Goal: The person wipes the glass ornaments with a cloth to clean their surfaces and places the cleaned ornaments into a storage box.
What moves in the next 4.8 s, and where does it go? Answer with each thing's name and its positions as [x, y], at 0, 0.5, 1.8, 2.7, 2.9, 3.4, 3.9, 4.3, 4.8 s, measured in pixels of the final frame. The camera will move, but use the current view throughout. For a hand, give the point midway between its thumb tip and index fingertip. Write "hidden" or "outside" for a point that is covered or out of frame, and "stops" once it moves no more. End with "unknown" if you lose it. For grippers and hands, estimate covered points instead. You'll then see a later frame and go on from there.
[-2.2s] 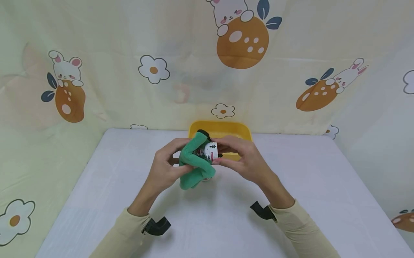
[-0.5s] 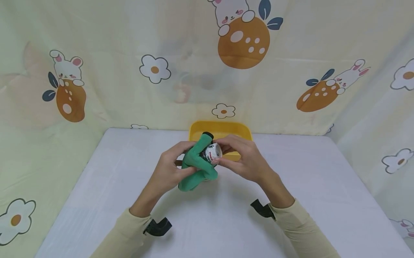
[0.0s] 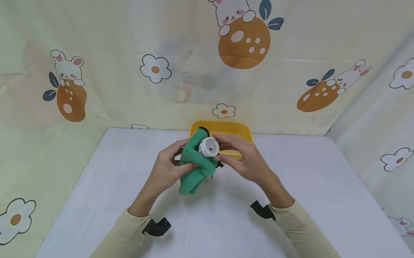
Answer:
right hand: [222, 149] [217, 148] [219, 151] [215, 154] [216, 151] [218, 148] [218, 150] [218, 157] [217, 155]

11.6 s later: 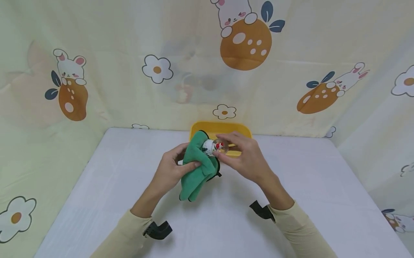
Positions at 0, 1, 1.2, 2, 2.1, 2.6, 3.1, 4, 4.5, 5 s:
green cloth with black trim: [197, 165] [186, 168] [181, 168] [171, 169] [170, 169] [162, 169] [161, 167] [173, 161] [180, 158] [184, 157]
snow globe with red Santa figure: [215, 147] [231, 139] [231, 138] [232, 139] stops
left hand: [206, 153] [194, 157] [190, 157] [178, 158] [177, 158] [169, 159] [168, 157] [179, 153] [185, 151] [190, 149]
right hand: [222, 146] [236, 137] [236, 135] [236, 135] [236, 136] [237, 137] [235, 134] [223, 160] [214, 168] [210, 169]

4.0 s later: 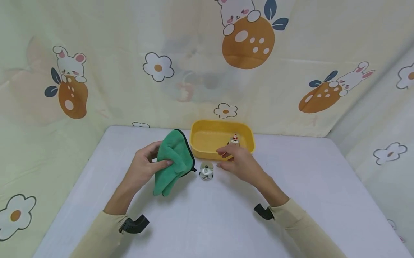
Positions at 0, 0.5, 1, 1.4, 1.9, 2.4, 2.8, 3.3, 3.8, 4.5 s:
green cloth with black trim: [173, 160] [180, 158] [185, 156] [189, 154] [195, 153] [203, 154] stops
snow globe with snowy tree: [206, 171] [206, 171] [206, 171] [215, 165] [225, 157] [224, 152] [222, 152] [219, 150] [215, 150] [215, 145]
left hand: [180, 152] [186, 150] [191, 149] [195, 147] [203, 145] [212, 145] [211, 145] stops
right hand: [224, 159] [215, 167] [211, 168] [219, 165] [226, 155] [225, 150] [222, 149] [225, 152] [225, 151] [226, 145]

